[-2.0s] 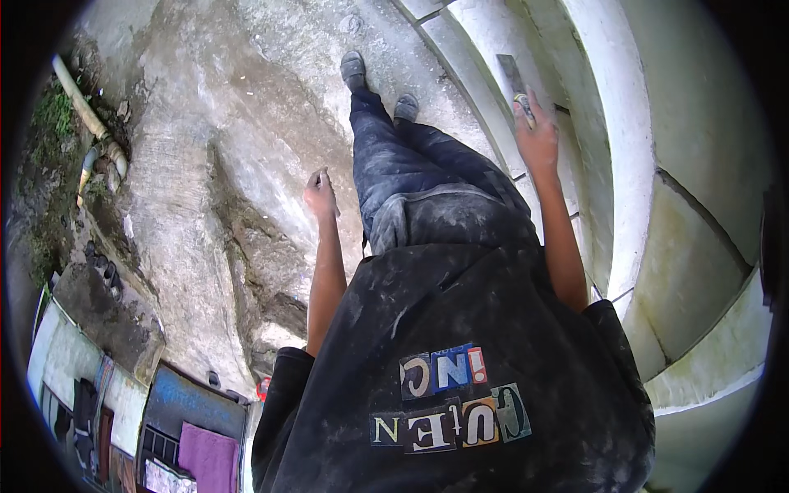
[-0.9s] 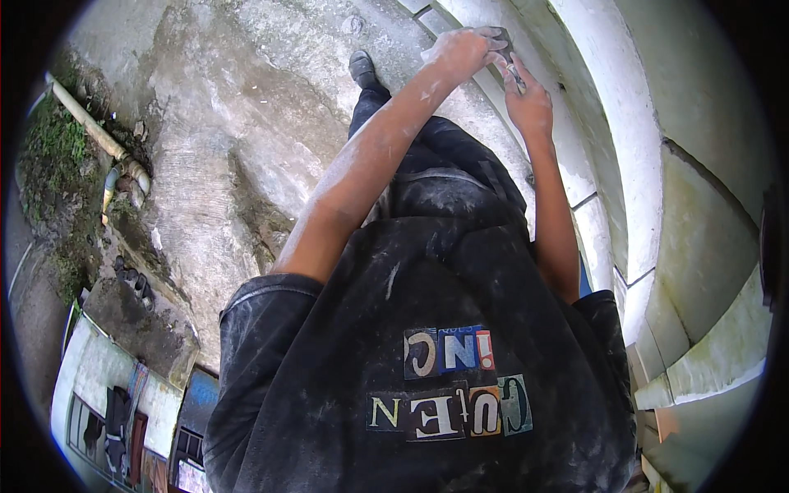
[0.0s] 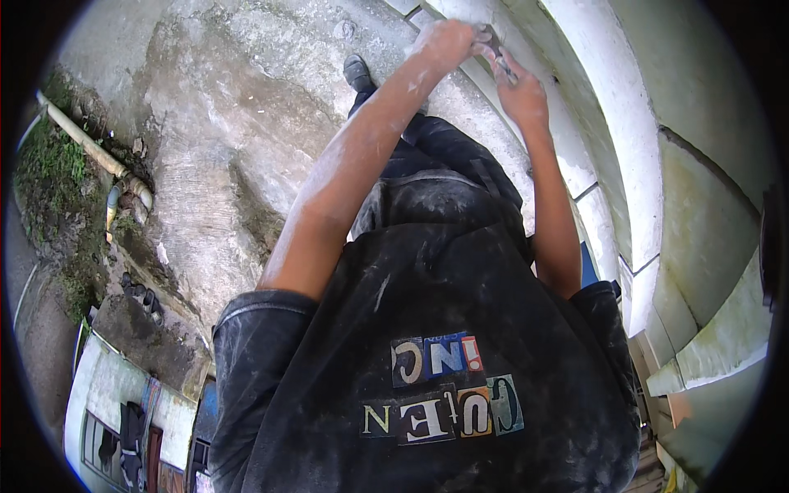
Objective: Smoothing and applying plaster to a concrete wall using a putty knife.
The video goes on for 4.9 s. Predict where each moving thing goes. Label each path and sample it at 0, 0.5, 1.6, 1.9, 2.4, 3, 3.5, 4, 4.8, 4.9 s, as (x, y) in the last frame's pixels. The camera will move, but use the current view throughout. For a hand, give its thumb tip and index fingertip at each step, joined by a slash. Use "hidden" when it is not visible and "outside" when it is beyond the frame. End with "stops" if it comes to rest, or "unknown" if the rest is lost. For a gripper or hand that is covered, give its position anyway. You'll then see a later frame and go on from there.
left hand: (484, 51)/(483, 36) (496, 52)/(494, 34) (485, 64)/(486, 45) (494, 76)/(494, 47) (494, 74)/(496, 47) (490, 71)/(498, 50) (494, 52)/(495, 41) (491, 59)/(493, 49) (491, 46)/(495, 38) (488, 53)/(493, 42)
right hand: (491, 65)/(501, 48) (495, 64)/(506, 49) (497, 79)/(508, 53) (492, 84)/(504, 59) (494, 74)/(509, 61) (499, 70)/(513, 56) (504, 65)/(520, 54) (504, 71)/(518, 55) (497, 53)/(512, 33) (498, 65)/(515, 53)

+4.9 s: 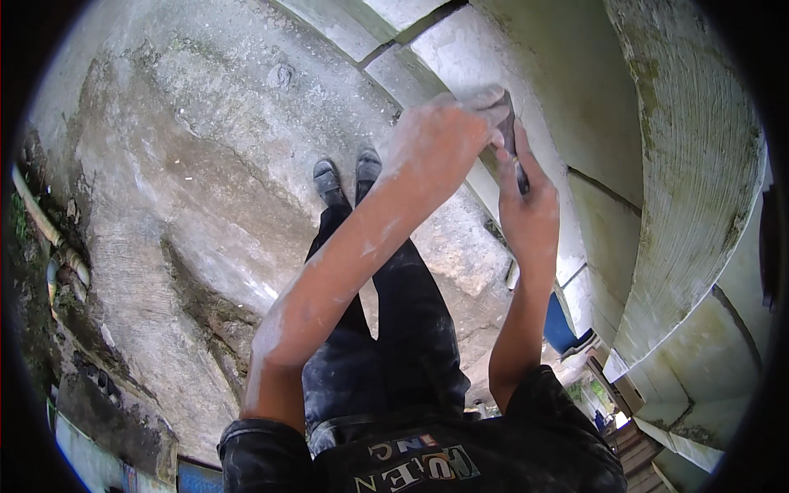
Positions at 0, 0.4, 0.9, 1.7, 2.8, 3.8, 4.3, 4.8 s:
metal putty knife with black and yellow handle: (510, 141) (515, 153) (521, 127) (513, 119) (517, 147) (518, 141) (519, 157) (523, 149)
left hand: (490, 139)/(495, 119) (495, 147)/(499, 124) (497, 126)/(502, 106) (475, 121)/(475, 102) (507, 148)/(507, 124) (505, 141)/(506, 127) (508, 149)/(510, 129) (504, 144)/(508, 133)
right hand: (502, 155)/(521, 132) (504, 166)/(519, 140) (515, 138)/(523, 112) (507, 137)/(519, 104) (507, 167)/(521, 134) (512, 161)/(523, 128) (513, 167)/(522, 136) (515, 167)/(525, 136)

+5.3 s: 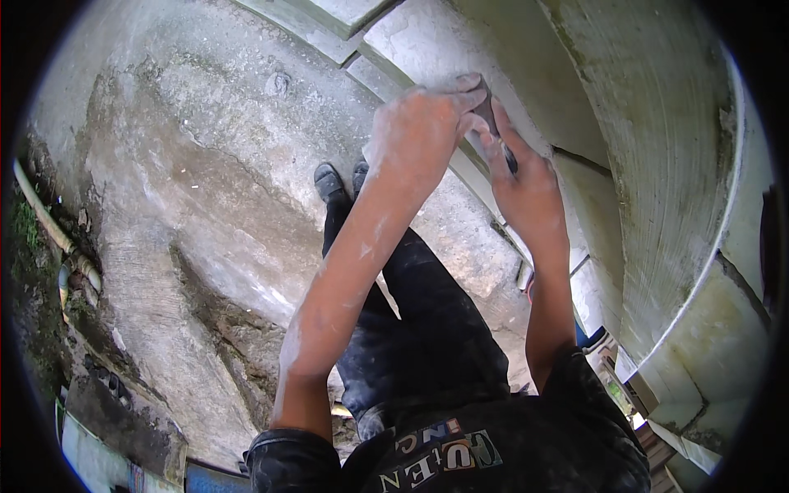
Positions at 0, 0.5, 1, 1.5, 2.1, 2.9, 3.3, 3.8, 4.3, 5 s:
metal putty knife with black and yellow handle: (493, 124) (498, 121) (493, 104) (498, 133) (500, 138) (496, 116) (502, 116) (501, 141) (500, 124) (500, 131)
left hand: (472, 121)/(475, 98) (477, 117)/(479, 101) (471, 100)/(473, 93) (482, 125)/(482, 108) (485, 126)/(489, 116) (481, 117)/(482, 107) (479, 115)/(477, 103) (486, 132)/(484, 111) (484, 127)/(480, 109) (483, 126)/(479, 105)
right hand: (489, 139)/(501, 105) (491, 138)/(503, 105) (486, 121)/(499, 92) (491, 147)/(504, 116) (490, 145)/(505, 113) (489, 138)/(504, 105) (495, 138)/(508, 103) (493, 154)/(507, 122) (495, 145)/(508, 113) (494, 146)/(508, 115)

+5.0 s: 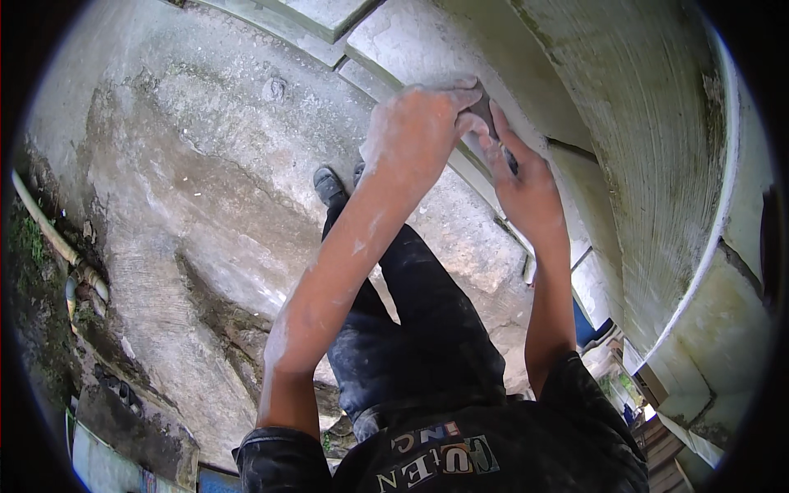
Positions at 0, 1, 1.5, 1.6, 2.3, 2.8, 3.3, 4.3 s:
metal putty knife with black and yellow handle: (491, 124) (489, 107) (493, 100) (486, 89) (511, 127) (486, 96) (508, 116) (501, 124)
left hand: (472, 120)/(468, 99) (472, 107)/(460, 91) (467, 101)/(453, 88) (466, 92)/(452, 77) (425, 109)/(427, 78) (421, 108)/(429, 76) (416, 107)/(430, 79) (409, 109)/(428, 79)
right hand: (485, 140)/(498, 107) (478, 125)/(492, 90) (475, 115)/(487, 81) (472, 106)/(484, 72) (513, 148)/(516, 122) (489, 128)/(497, 101) (514, 144)/(514, 117) (514, 145)/(506, 126)

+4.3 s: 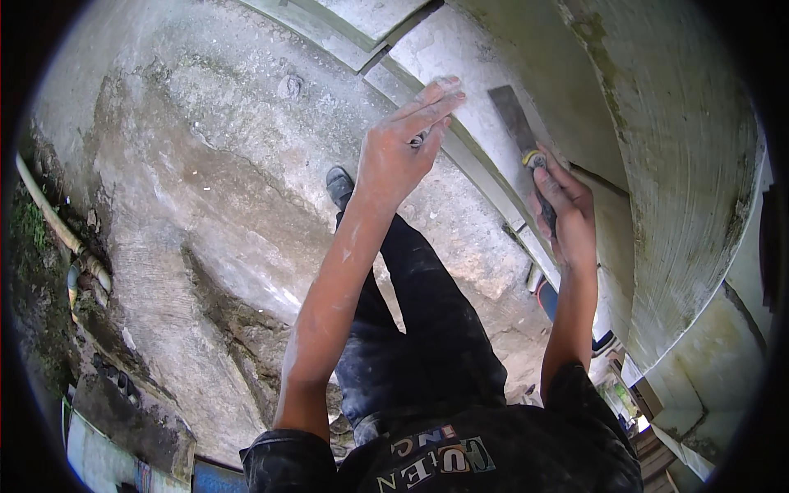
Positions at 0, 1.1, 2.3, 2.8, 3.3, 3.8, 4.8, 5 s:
metal putty knife with black and yellow handle: (528, 148) (534, 144) (525, 134) (526, 132) (529, 135) (515, 111) (527, 125) (528, 146)
right hand: (540, 170)/(531, 149) (542, 168)/(538, 145) (533, 147)/(528, 126) (539, 150)/(528, 134) (544, 150)/(537, 132) (533, 134)/(525, 115) (543, 144)/(532, 129) (542, 152)/(531, 135)

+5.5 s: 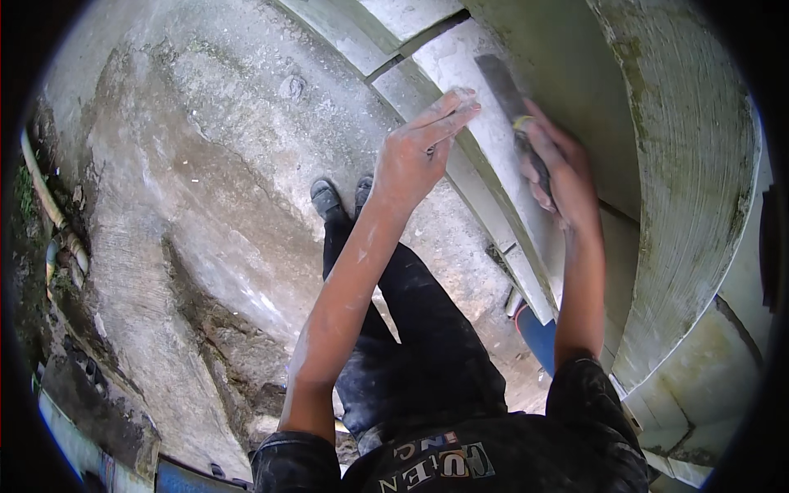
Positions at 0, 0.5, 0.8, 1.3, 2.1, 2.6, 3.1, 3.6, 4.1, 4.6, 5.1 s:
metal putty knife with black and yellow handle: (518, 117) (497, 97) (497, 92) (501, 95) (506, 147) (490, 137) (499, 124) (494, 90) (485, 84) (540, 213) (542, 193)
left hand: (449, 133)/(478, 111) (448, 134)/(477, 111) (450, 136)/(480, 112) (448, 138)/(478, 116) (446, 145)/(475, 124) (440, 144)/(469, 123) (444, 141)/(476, 120) (448, 141)/(479, 120) (444, 141)/(477, 118) (441, 146)/(471, 128) (325, 227)/(333, 204)
right hand: (533, 136)/(525, 118) (513, 108)/(504, 90) (510, 105)/(500, 84) (511, 115)/(498, 91) (509, 164)/(512, 130) (493, 160)/(494, 122) (507, 143)/(504, 114) (506, 115)/(501, 84) (500, 104)/(492, 73) (547, 225)/(544, 199) (552, 198)/(542, 174)

